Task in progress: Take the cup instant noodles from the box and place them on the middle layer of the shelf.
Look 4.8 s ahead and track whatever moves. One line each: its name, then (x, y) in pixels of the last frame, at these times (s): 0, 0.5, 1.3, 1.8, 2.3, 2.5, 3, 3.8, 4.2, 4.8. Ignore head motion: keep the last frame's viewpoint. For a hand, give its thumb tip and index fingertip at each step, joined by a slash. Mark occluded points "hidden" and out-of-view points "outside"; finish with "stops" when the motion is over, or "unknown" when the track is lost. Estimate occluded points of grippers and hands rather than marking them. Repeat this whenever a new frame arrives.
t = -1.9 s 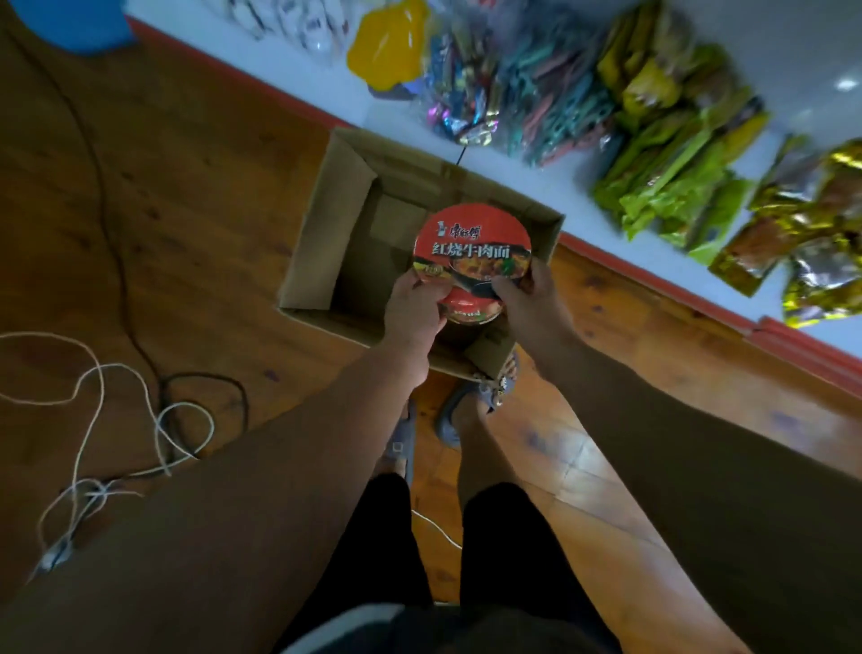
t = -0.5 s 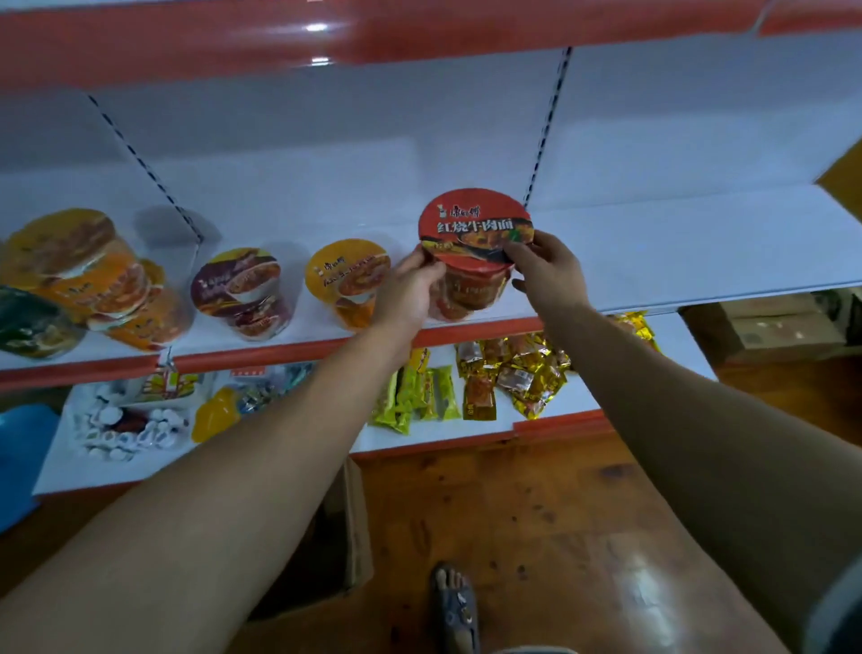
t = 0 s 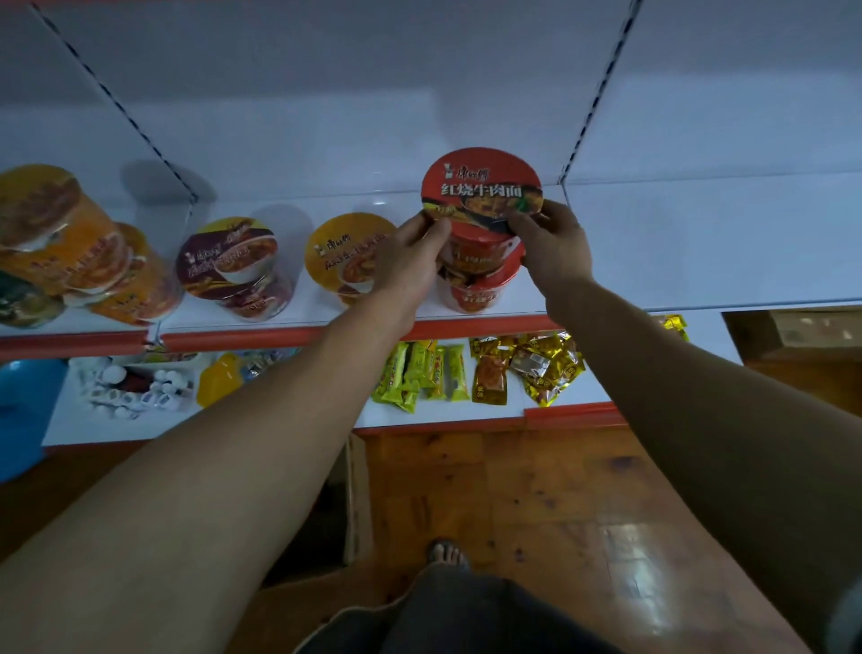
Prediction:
red chicken soup noodle cup with yellow label: hidden hidden (268, 498) (268, 498) (294, 491) (296, 490) (272, 504) (244, 538) (435, 543) (777, 465)
left hand: (447, 219)/(457, 215) (416, 242)/(419, 239) (99, 549)/(105, 561) (231, 539)/(224, 536) (286, 513)/(278, 510) (293, 509)/(287, 504) (261, 502)/(254, 499) (200, 544)/(210, 518) (394, 543)/(390, 511) (758, 466)/(744, 436)
right hand: (512, 211)/(522, 202) (533, 234)/(531, 241) (136, 461)/(166, 445) (245, 488)/(259, 475) (296, 502)/(314, 480) (295, 510)/(310, 485) (277, 499)/(285, 485) (253, 549)/(281, 504) (477, 586)/(493, 543) outside/(855, 480)

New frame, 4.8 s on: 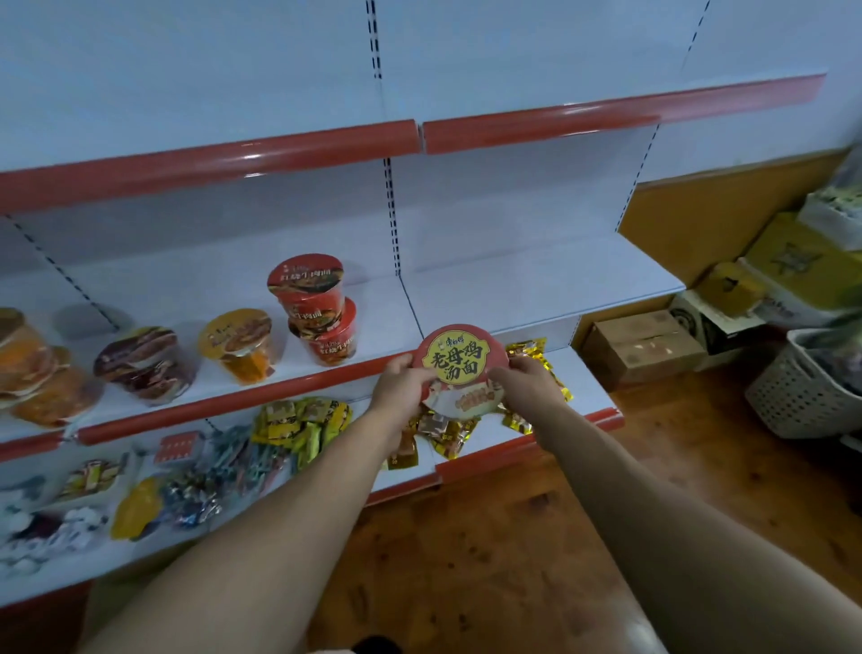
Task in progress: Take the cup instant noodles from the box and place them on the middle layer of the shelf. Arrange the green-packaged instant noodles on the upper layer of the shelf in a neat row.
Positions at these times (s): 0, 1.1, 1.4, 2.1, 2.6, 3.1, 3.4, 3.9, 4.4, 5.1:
red chicken soup noodle cup with yellow label: (459, 372) (413, 287) (410, 288) (415, 299) (415, 299) hidden hidden hidden hidden hidden
left hand: (434, 368)/(432, 357) (396, 286)/(401, 282) (395, 286)/(397, 280) (374, 324)/(375, 327) (185, 465)/(196, 474) outside unknown
right hand: (495, 371)/(494, 368) (430, 284)/(432, 288) (427, 282)/(429, 287) (413, 290)/(407, 286) (206, 349)/(203, 344) outside unknown

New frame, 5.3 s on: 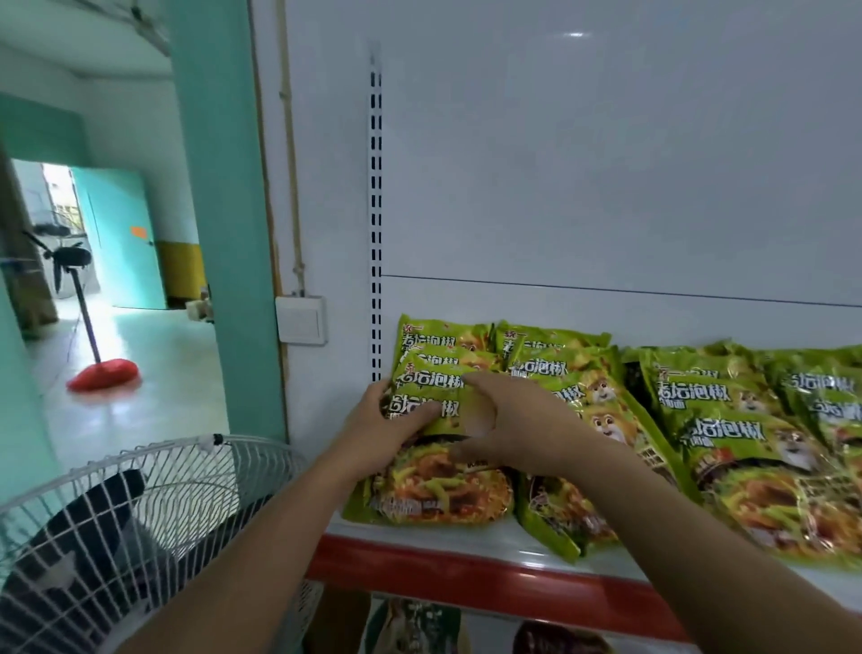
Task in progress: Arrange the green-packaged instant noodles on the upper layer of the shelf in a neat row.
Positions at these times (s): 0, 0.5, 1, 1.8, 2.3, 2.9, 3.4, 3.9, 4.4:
green noodle packet: (434, 458) (445, 429) (437, 400) (443, 396) (442, 395) (434, 391) stops
green noodle packet: (442, 372) (440, 357) (435, 336) (404, 342) (402, 343) (428, 325) (433, 326) stops
green noodle packet: (444, 338) (443, 334) (440, 319) (402, 320) (404, 321) (428, 320) (439, 320) stops
left hand: (442, 401)/(406, 374) (452, 473)/(412, 396) (449, 434)/(392, 353) (446, 429)/(396, 345) (445, 419)/(412, 356) (396, 323)/(404, 335) (391, 323)/(434, 350) (374, 318)/(410, 344) (429, 341)/(410, 340)
right hand: (442, 447)/(457, 363) (449, 426)/(452, 355) (447, 413)/(445, 336) (396, 310)/(419, 312) (393, 321)/(411, 335) (452, 418)/(442, 317) (443, 411)/(436, 321) (449, 409)/(437, 320) (458, 412)/(449, 321)

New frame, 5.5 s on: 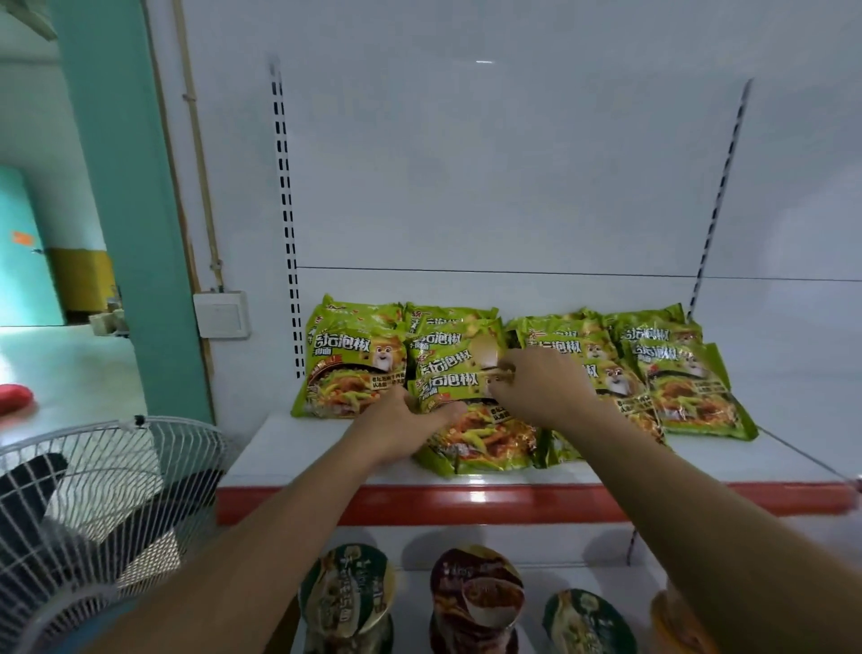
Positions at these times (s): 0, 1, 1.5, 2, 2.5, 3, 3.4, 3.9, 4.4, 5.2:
green noodle packet: (474, 421) (346, 377) (343, 372) (347, 374) (348, 375) (345, 375) (344, 375) (332, 377) (324, 337) (322, 333)
green noodle packet: (458, 359) (458, 359) (458, 359) (472, 391) (469, 396) (473, 420) (467, 432) (427, 392) (351, 389) (337, 391)
left hand: (465, 400)/(419, 399) (361, 409)/(299, 335) (362, 409)/(310, 309) (342, 395)/(278, 331) (340, 396)/(304, 354) (340, 396)/(307, 356) (340, 395)/(303, 357) (338, 383)/(305, 353) (336, 418)/(310, 349) (268, 311)/(309, 334)
right hand: (494, 377)/(503, 379) (385, 363)/(406, 347) (377, 376)/(403, 341) (462, 390)/(446, 339) (454, 366)/(482, 336) (441, 381)/(474, 344) (430, 408)/(470, 414) (403, 352)/(426, 330) (341, 367)/(414, 317) (361, 341)/(401, 329)

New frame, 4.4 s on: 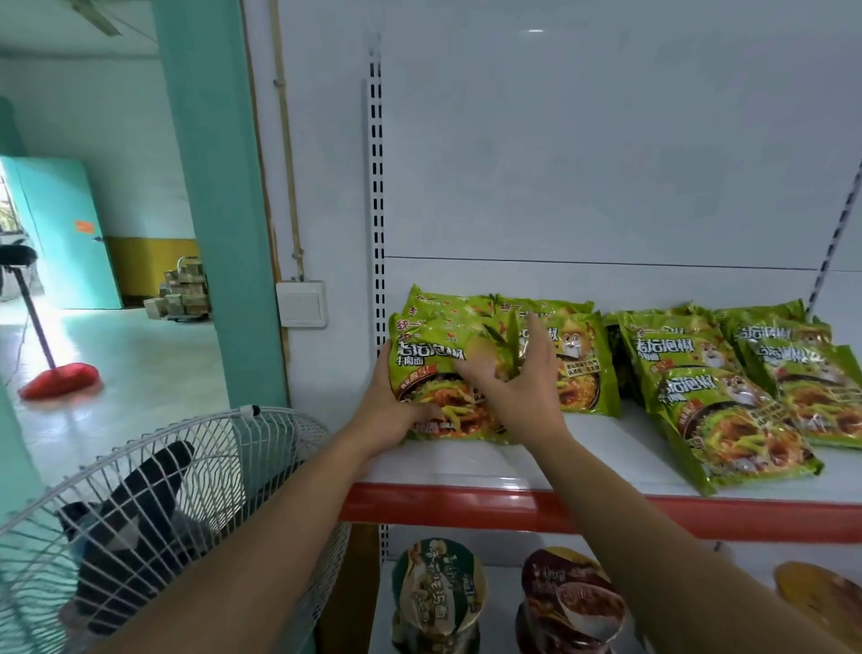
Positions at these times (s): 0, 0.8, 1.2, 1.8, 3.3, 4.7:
green noodle packet: (454, 384) (443, 386) (444, 383) (433, 380) (433, 380) hidden
green noodle packet: (563, 361) (563, 361) (563, 361) (563, 361) (621, 330) (457, 414)
green noodle packet: (544, 306) (544, 306) (544, 306) (544, 306) (560, 280) (443, 338)
left hand: (442, 414)/(410, 341) (384, 303)/(407, 326) (443, 390)/(389, 314) (557, 388)/(564, 362) (582, 330)/(583, 295) (458, 413)/(409, 360)
right hand: (456, 362)/(523, 311) (480, 336)/(506, 323) (461, 384)/(509, 324) (553, 346)/(550, 321) (569, 313)/(563, 280) (442, 392)/(447, 311)

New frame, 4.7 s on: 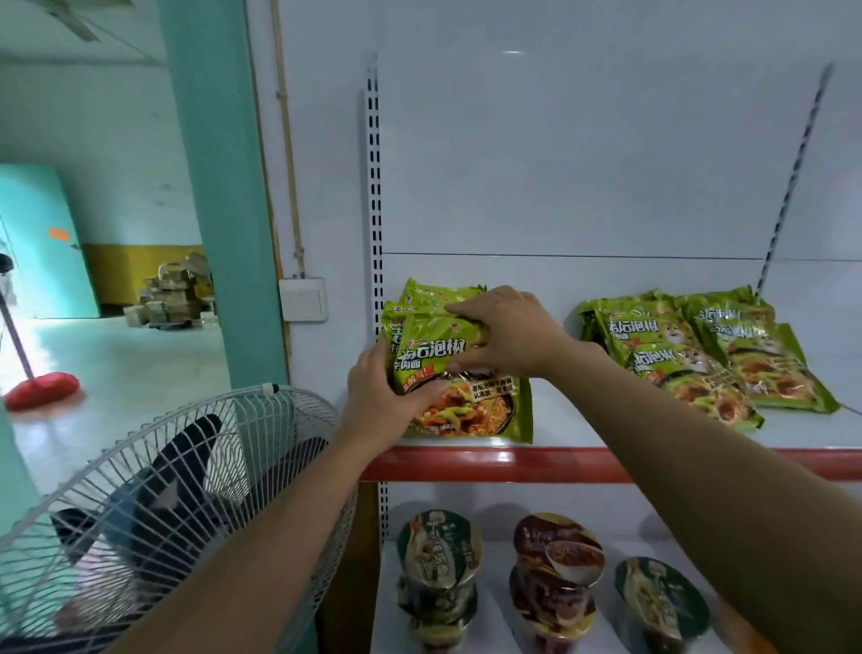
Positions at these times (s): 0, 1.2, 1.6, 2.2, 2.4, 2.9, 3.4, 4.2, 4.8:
green noodle packet: (458, 378) (449, 383) (452, 384) (438, 382) stops
green noodle packet: (690, 388) (690, 388) (690, 388) (690, 388) (690, 388) (674, 388) (674, 379) (633, 365) (613, 362)
green noodle packet: (644, 330) (644, 330) (644, 330) (644, 330) (644, 330) (644, 330) (655, 327) (615, 314) (597, 316)
left hand: (458, 380)/(412, 341) (425, 325)/(387, 323) (414, 326)/(372, 313) (543, 357)/(537, 346) (633, 397)/(602, 370) (714, 392)/(631, 361) (683, 381)/(657, 363) (635, 319)/(594, 311) (596, 355)/(583, 321)
right hand: (443, 365)/(445, 297) (452, 351)/(476, 337) (473, 332)/(494, 330) (560, 320)/(563, 303) (634, 324)/(632, 305) (689, 371)/(720, 359) (691, 366)/(720, 345) (644, 369)/(653, 317) (627, 372)/(633, 336)

